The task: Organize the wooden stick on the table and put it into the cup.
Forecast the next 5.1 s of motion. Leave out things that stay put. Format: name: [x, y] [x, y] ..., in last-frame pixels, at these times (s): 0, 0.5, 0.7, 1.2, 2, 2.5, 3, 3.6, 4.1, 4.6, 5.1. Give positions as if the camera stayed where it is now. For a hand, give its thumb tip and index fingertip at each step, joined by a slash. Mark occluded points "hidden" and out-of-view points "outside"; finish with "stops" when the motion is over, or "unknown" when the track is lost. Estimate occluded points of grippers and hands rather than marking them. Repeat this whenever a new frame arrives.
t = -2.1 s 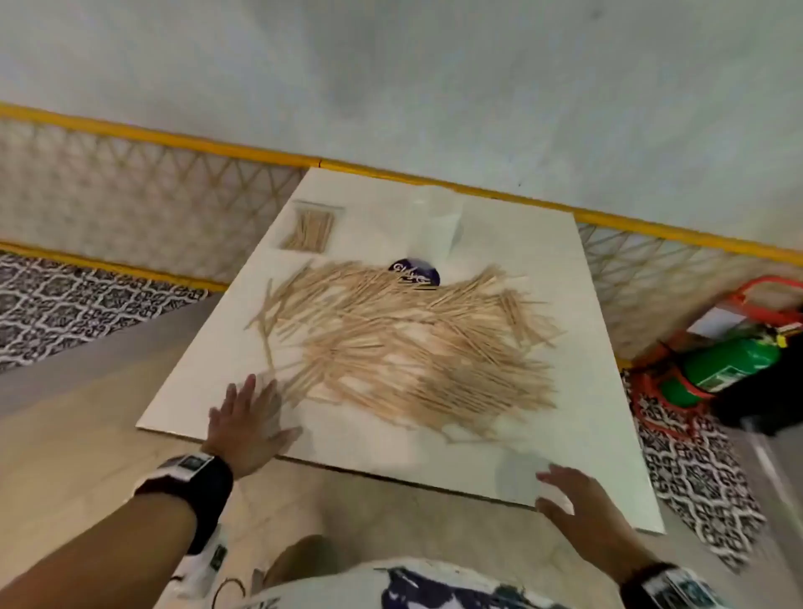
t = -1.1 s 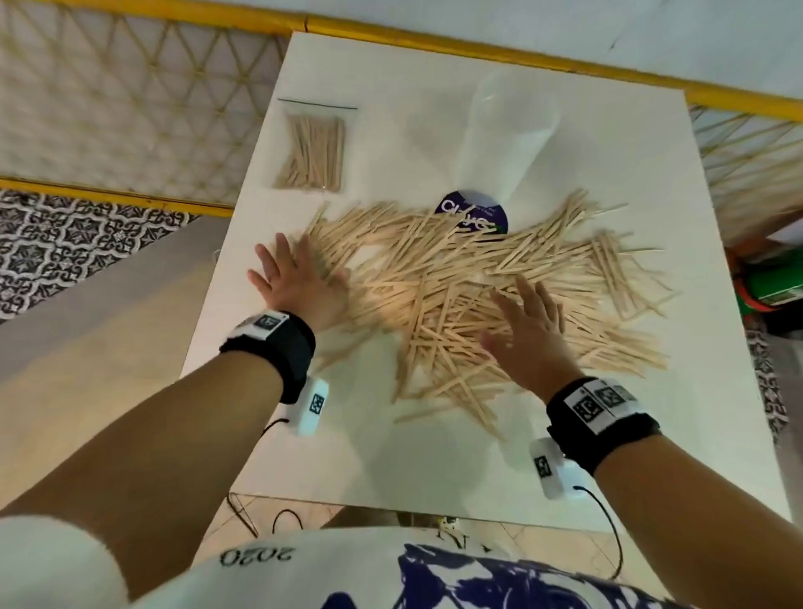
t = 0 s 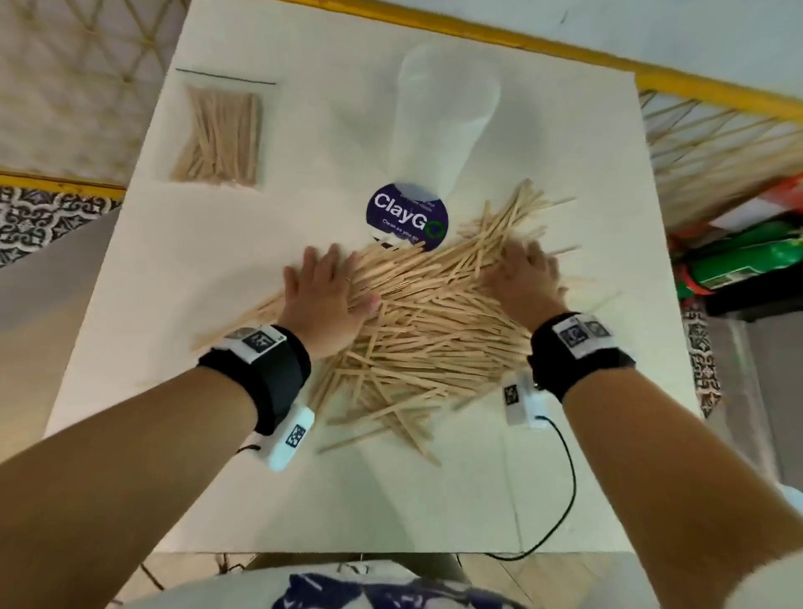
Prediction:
pile of wooden sticks: [433, 320] [422, 332] [405, 331] [426, 330] [415, 322] [412, 338] [430, 324] [439, 325] stops
bundle of wooden sticks: hidden hidden hidden hidden hidden hidden [437, 239] [490, 239] [412, 262] [432, 234] [488, 169]
left hand: [377, 293]/[355, 248] [208, 337]/[164, 321] [275, 327]/[231, 311] [314, 276]/[274, 249] [395, 357]/[353, 266] [348, 324]/[311, 287] [314, 291]/[301, 295] [386, 263]/[389, 266] [437, 247]/[443, 268] [446, 263]/[450, 243] [462, 271]/[454, 268]
right hand: [489, 273]/[506, 243] [517, 213]/[512, 197] [470, 262]/[469, 236] [573, 309]/[564, 288] [437, 339]/[451, 272] [403, 282]/[385, 253] [479, 241]/[461, 232] [489, 278]/[483, 280] [415, 288]/[404, 283] [396, 210]/[404, 215] [448, 144]/[464, 170]

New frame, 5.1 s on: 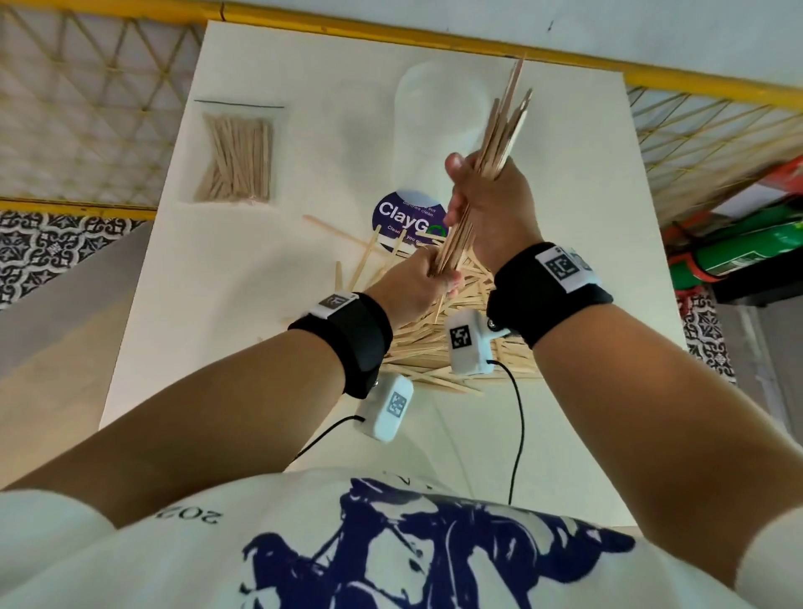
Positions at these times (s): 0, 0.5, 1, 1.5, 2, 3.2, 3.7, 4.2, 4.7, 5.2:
pile of wooden sticks: [445, 320] [445, 320] [445, 320] [448, 317] [440, 322] [424, 335] stops
bundle of wooden sticks: [481, 176] [470, 147] [497, 47] [428, 158] [428, 158] hidden hidden hidden hidden hidden
bundle of wooden sticks: hidden hidden hidden hidden hidden [449, 172] [440, 202] [412, 201] [437, 114] [398, 209]
left hand: [462, 269]/[455, 267] [389, 227]/[425, 234] [383, 208]/[380, 219] [418, 323]/[392, 269] [388, 335]/[362, 282] [375, 243]/[383, 246] [429, 250]/[433, 240] [434, 203]/[433, 178] [333, 215]/[382, 224] [375, 261]/[390, 258]
right hand: [443, 157]/[458, 179] [423, 126]/[445, 134] [459, 23]/[479, 44] [507, 46]/[526, 62] [468, 296]/[458, 243] [430, 221]/[435, 199] [415, 197]/[419, 204] [384, 241]/[382, 233] [387, 83]/[407, 102] [371, 138]/[372, 180]

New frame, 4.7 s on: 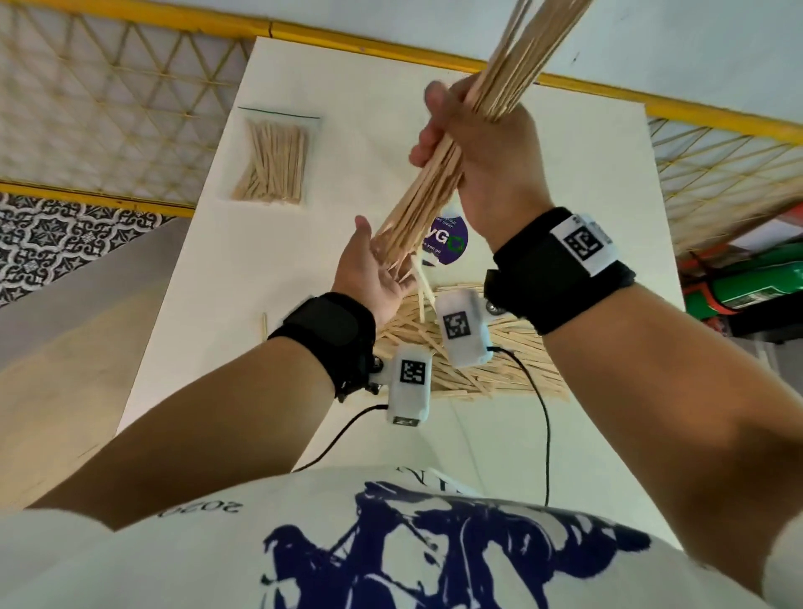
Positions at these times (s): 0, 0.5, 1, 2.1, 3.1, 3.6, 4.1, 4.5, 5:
pile of wooden sticks: [445, 345] [445, 345] [445, 345] [445, 345] [451, 337] [454, 344] [440, 326] [426, 321] [434, 325]
bundle of wooden sticks: [467, 132] [422, 218] [438, 219] [448, 167] stops
left hand: [362, 219]/[407, 231] [398, 264]/[412, 262] [401, 262]/[414, 274] [413, 263]/[390, 227] [396, 330]/[366, 293] [411, 438]/[390, 332] [407, 386]/[377, 282] [378, 341]/[369, 293] [332, 310]/[329, 299]
right hand: [427, 101]/[444, 119] [407, 149]/[404, 188] [404, 204]/[418, 211] [565, 139]/[559, 148] [487, 311]/[493, 284] [503, 444]/[525, 343] [473, 390]/[473, 292] [460, 346]/[456, 299] [485, 302]/[482, 286]

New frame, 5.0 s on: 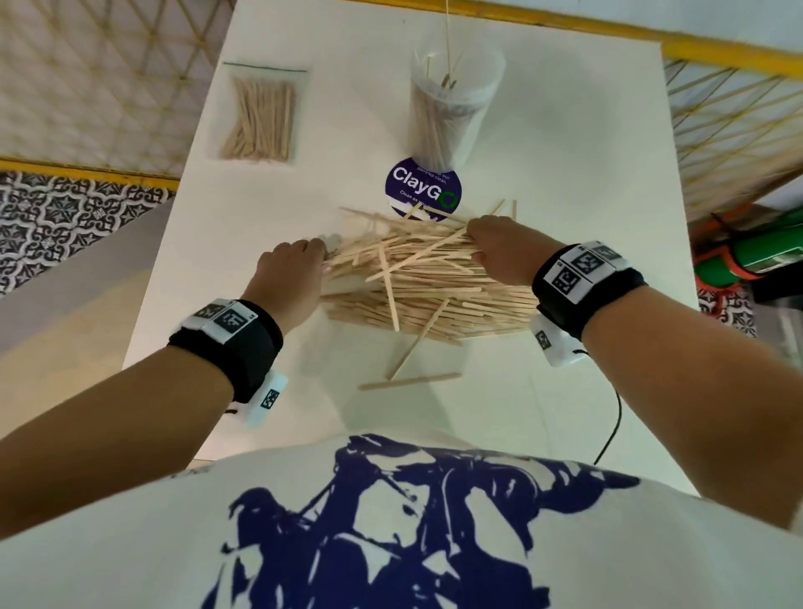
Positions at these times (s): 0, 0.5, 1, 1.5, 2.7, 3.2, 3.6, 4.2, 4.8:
bundle of wooden sticks: [445, 236] [474, 179] [449, 179] [474, 62] [458, 77] [453, 92] [449, 104] stops
bundle of wooden sticks: hidden hidden hidden hidden hidden hidden hidden [429, 262] [429, 229]
left hand: [318, 267]/[316, 256] [383, 233]/[386, 245] [436, 235]/[433, 235] [352, 200]/[395, 215] [365, 160]/[364, 168] [344, 192]/[336, 183] [379, 221]/[368, 179] [388, 281]/[378, 251] [355, 246]/[354, 237]
right hand: [475, 258]/[473, 242] [459, 206]/[472, 199] [426, 184]/[430, 200] [404, 67]/[426, 64] outside/[470, 0] [414, 24]/[411, 19] [478, 29]/[472, 46] [457, 273]/[450, 238] [468, 241]/[459, 231]

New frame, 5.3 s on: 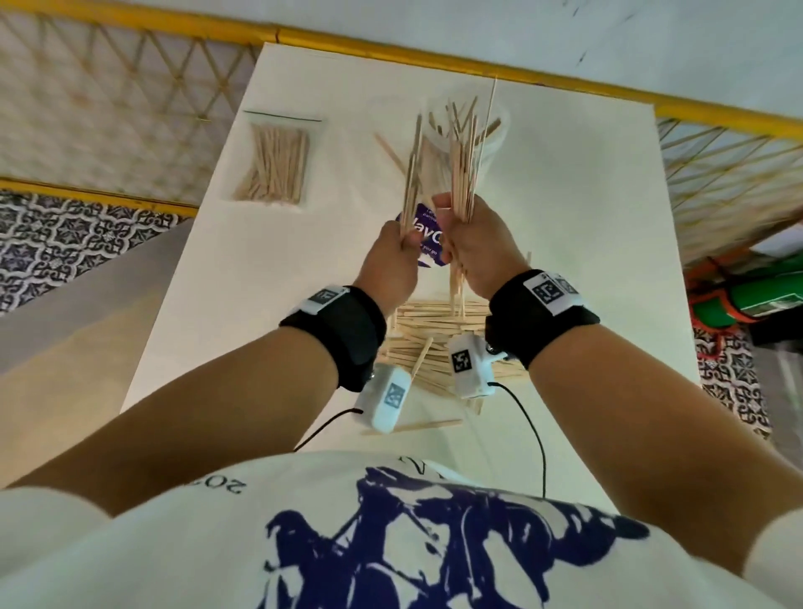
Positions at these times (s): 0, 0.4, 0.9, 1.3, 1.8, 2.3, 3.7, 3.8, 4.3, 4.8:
pile of wooden sticks: [433, 342] [433, 342] [433, 342] [433, 342] [433, 342] [433, 342] [448, 322] [444, 323] [426, 333] [435, 333]
bundle of wooden sticks: [460, 201] [449, 201] [448, 183] [416, 196] [509, 34] [450, 135] hidden hidden hidden hidden
bundle of wooden sticks: hidden hidden hidden hidden hidden hidden hidden hidden [419, 300] [481, 249]
left hand: [414, 232]/[417, 243] [437, 243]/[451, 241] [401, 183]/[421, 201] [388, 246]/[416, 245] [383, 229]/[397, 243] [408, 248]/[390, 217] [399, 334]/[405, 277] [398, 343]/[391, 276] [361, 311]/[360, 295] [356, 292]/[357, 291]
right hand: [440, 210]/[436, 207] [416, 208]/[423, 223] [417, 194]/[416, 194] [380, 183]/[400, 166] outside/[497, 1] [450, 107]/[449, 109] [483, 335]/[491, 276] [475, 346]/[492, 281] [481, 307]/[466, 292] [501, 278]/[499, 275]

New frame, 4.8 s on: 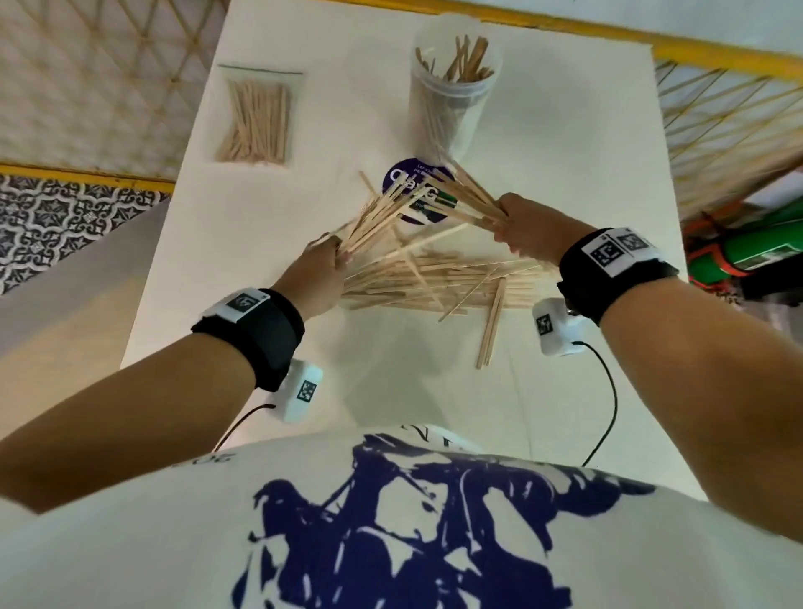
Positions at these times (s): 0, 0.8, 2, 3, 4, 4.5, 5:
bundle of wooden sticks: [474, 201] [458, 214] [426, 176] [434, 114] [509, 7] [455, 75] [455, 75]
left hand: [348, 250]/[349, 250] [447, 255]/[447, 255] [451, 152]/[427, 112] [380, 194]/[420, 213] [393, 175]/[413, 187] [385, 192]/[366, 171] [426, 284]/[417, 239]
right hand: [496, 230]/[493, 227] [433, 206]/[432, 217] [393, 212]/[404, 216] [383, 120]/[391, 122] outside outside [465, 259]/[477, 230]

